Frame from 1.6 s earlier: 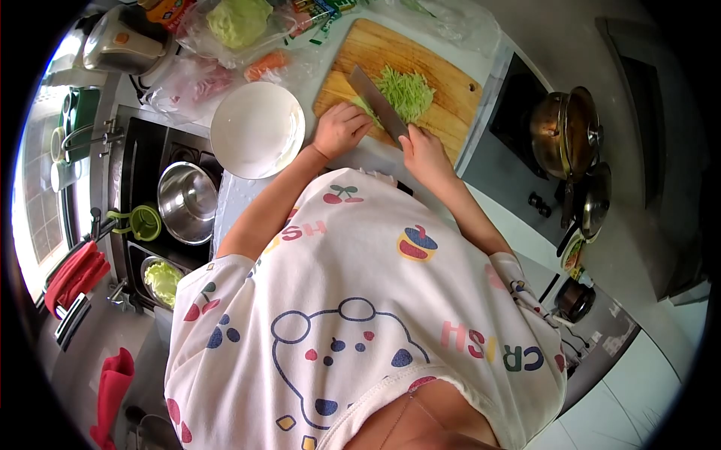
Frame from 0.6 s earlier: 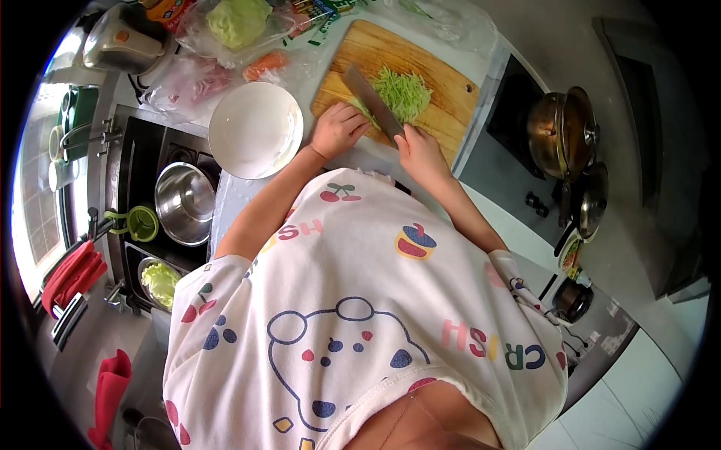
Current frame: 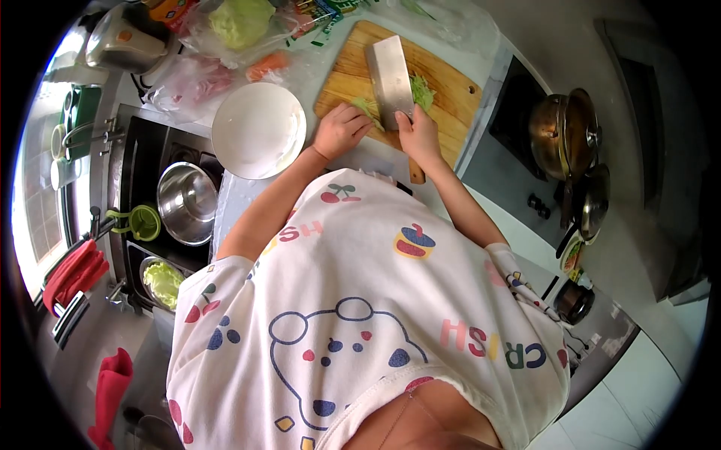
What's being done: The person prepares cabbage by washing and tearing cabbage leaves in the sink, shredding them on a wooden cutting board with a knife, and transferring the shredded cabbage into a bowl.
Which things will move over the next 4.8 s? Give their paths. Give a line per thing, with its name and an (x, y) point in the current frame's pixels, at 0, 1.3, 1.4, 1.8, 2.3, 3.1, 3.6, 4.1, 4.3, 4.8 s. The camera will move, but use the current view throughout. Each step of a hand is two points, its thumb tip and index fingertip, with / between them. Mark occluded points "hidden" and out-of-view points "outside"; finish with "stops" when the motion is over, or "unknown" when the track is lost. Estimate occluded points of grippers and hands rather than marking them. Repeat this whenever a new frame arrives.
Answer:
cleaver with wooden handle: (393, 92) (392, 95) (384, 98) (375, 109) (393, 93) (369, 104) (380, 99) (370, 108) (366, 104) (410, 101)
right hand: (397, 112)/(406, 117) (403, 123)/(413, 128) (401, 131)/(411, 134) (396, 140)/(404, 141) (398, 115)/(408, 121) (390, 134)/(398, 135) (394, 130)/(404, 133) (390, 139)/(399, 140) (385, 134)/(394, 135) (412, 121)/(414, 124)

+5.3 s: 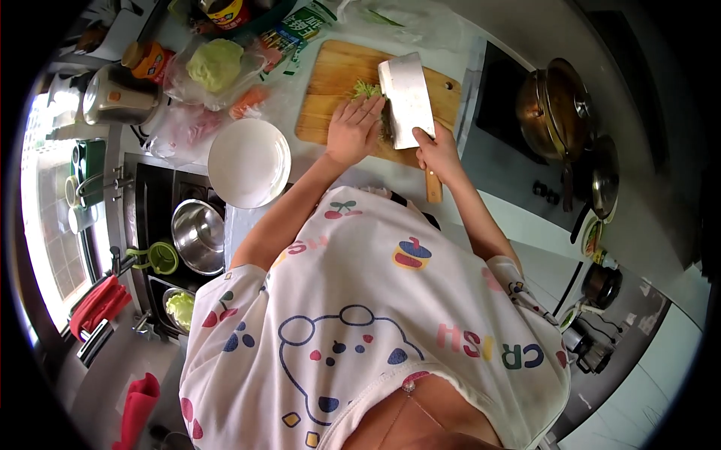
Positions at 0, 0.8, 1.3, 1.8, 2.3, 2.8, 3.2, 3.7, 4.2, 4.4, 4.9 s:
cleaver with wooden handle: (409, 108) (383, 139) (389, 138) (447, 111) (416, 110) (395, 114) (321, 122) (261, 153) (263, 142) (264, 145) (261, 150)
pile of shredded cabbage: (367, 94) (400, 99) (398, 99) (382, 104) (391, 99) (387, 94) (304, 108) (240, 152) (251, 163) (243, 164) (243, 164)
left hand: (377, 121)/(383, 102) (387, 123)/(395, 96) (398, 97)/(395, 75) (371, 113)/(340, 85) (410, 104)/(368, 72) (410, 102)/(390, 77) (323, 106)/(301, 93) (246, 148)/(229, 145) (239, 154)/(224, 148) (239, 146)/(230, 135) (227, 157)/(221, 141)
right hand: (412, 130)/(413, 128) (418, 141)/(413, 134) (424, 142)/(417, 137) (453, 130)/(453, 141) (423, 126)/(420, 134) (397, 130)/(395, 138) (332, 139)/(340, 148) (273, 166)/(291, 172) (283, 152)/(301, 158) (281, 156)/(302, 158) (281, 159)/(303, 159)

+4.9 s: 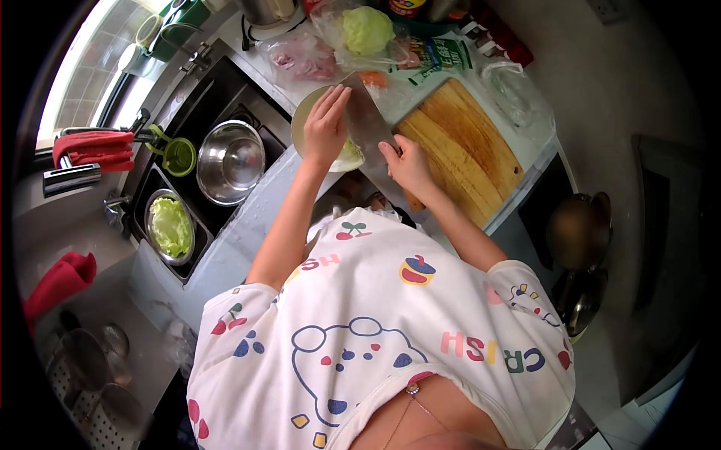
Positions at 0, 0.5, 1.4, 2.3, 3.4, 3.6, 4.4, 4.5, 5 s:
cleaver with wooden handle: (367, 125) (365, 108) (409, 111) (457, 136) hidden hidden hidden hidden hidden
left hand: (340, 108)/(349, 92) (344, 151)/(359, 139) (360, 136)/(366, 126) (376, 137)/(376, 131) (158, 241)/(157, 238) (155, 240)/(150, 239) (160, 230)/(143, 235) stops
right hand: (380, 144)/(395, 156) (376, 128)/(388, 145) (418, 138)/(415, 149) (459, 169)/(461, 157) (167, 220)/(163, 211) (163, 210)/(156, 200) (164, 208)/(154, 192) (165, 208)/(157, 192) (161, 208)/(158, 196)

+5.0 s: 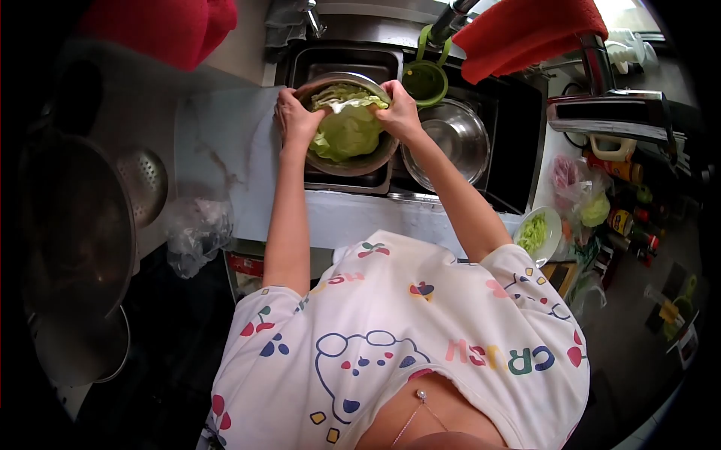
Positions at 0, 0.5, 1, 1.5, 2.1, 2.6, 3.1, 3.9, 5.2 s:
cleaver with wooden handle: hidden hidden hidden (549, 295) (549, 295) (549, 295) (549, 295) (549, 295) (553, 314)
steel colander of cabbage leaves: (346, 124) (347, 98) (383, 123) (436, 139) (496, 208) (481, 222) (487, 240) stops
large cabbage leaf: (347, 127) (358, 126) (395, 147) (438, 175) (498, 218) (487, 227) (495, 249) (540, 281) (543, 300)
left hand: (327, 106)/(294, 91) (332, 104)/(287, 118) (351, 120)/(314, 143) (421, 139)/(365, 131) (513, 189)/(531, 152) (492, 212)/(494, 161) (500, 221)/(515, 214) (556, 268)/(557, 259) (550, 293)/(552, 283)
right hand: (373, 105)/(382, 91) (396, 121)/(380, 84) (436, 154)/(433, 126) (470, 178)/(485, 151) (525, 213)/(523, 205) (513, 224)/(524, 212) (519, 231)/(525, 228) (561, 277)/(564, 271) (538, 324)/(541, 326)

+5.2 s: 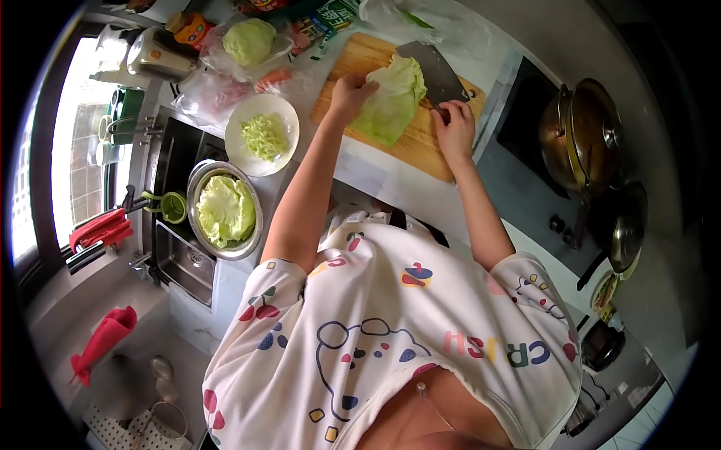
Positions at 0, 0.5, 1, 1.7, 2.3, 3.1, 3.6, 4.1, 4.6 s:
small cabbage leaf piece: hidden hidden hidden hidden (355, 182) (354, 187) (301, 284) (193, 312) (146, 243)
left hand: (377, 88)/(368, 82) (347, 112)/(337, 93) (318, 141)/(315, 133) (340, 227)/(339, 222) (356, 203)/(355, 202) (353, 201)/(350, 199) (305, 274)/(298, 268) (194, 305)/(189, 299) (147, 238)/(146, 232)
right hand: (436, 112)/(442, 106) (434, 115)/(445, 101) (393, 143)/(399, 131) (346, 227)/(345, 223) (367, 191)/(366, 192) (360, 186)/(361, 185) (312, 276)/(307, 269) (196, 305)/(191, 297) (140, 204)/(140, 202)

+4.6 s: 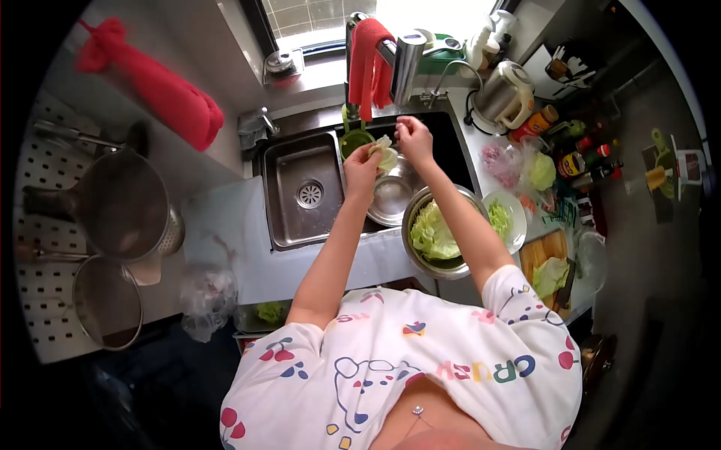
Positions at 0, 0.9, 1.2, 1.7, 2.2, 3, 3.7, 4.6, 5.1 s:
small cabbage leaf piece: (383, 154) (385, 139) (389, 146) (383, 143) (388, 129) (388, 131) (386, 156) (492, 194) (557, 271)
left hand: (380, 150)/(378, 144) (382, 141)/(381, 138) (386, 155)/(387, 145) (383, 144)/(383, 144) (391, 131)/(392, 128) (386, 130)/(387, 127) (371, 156)/(376, 147) (479, 191)/(478, 182) (553, 269)/(549, 264)
right hand: (399, 124)/(396, 121) (398, 120)/(391, 128) (394, 134)/(383, 136) (392, 133)/(386, 134) (397, 120)/(395, 116) (388, 121)/(386, 112) (396, 162)/(392, 153) (486, 200)/(492, 194) (559, 310)/(564, 309)

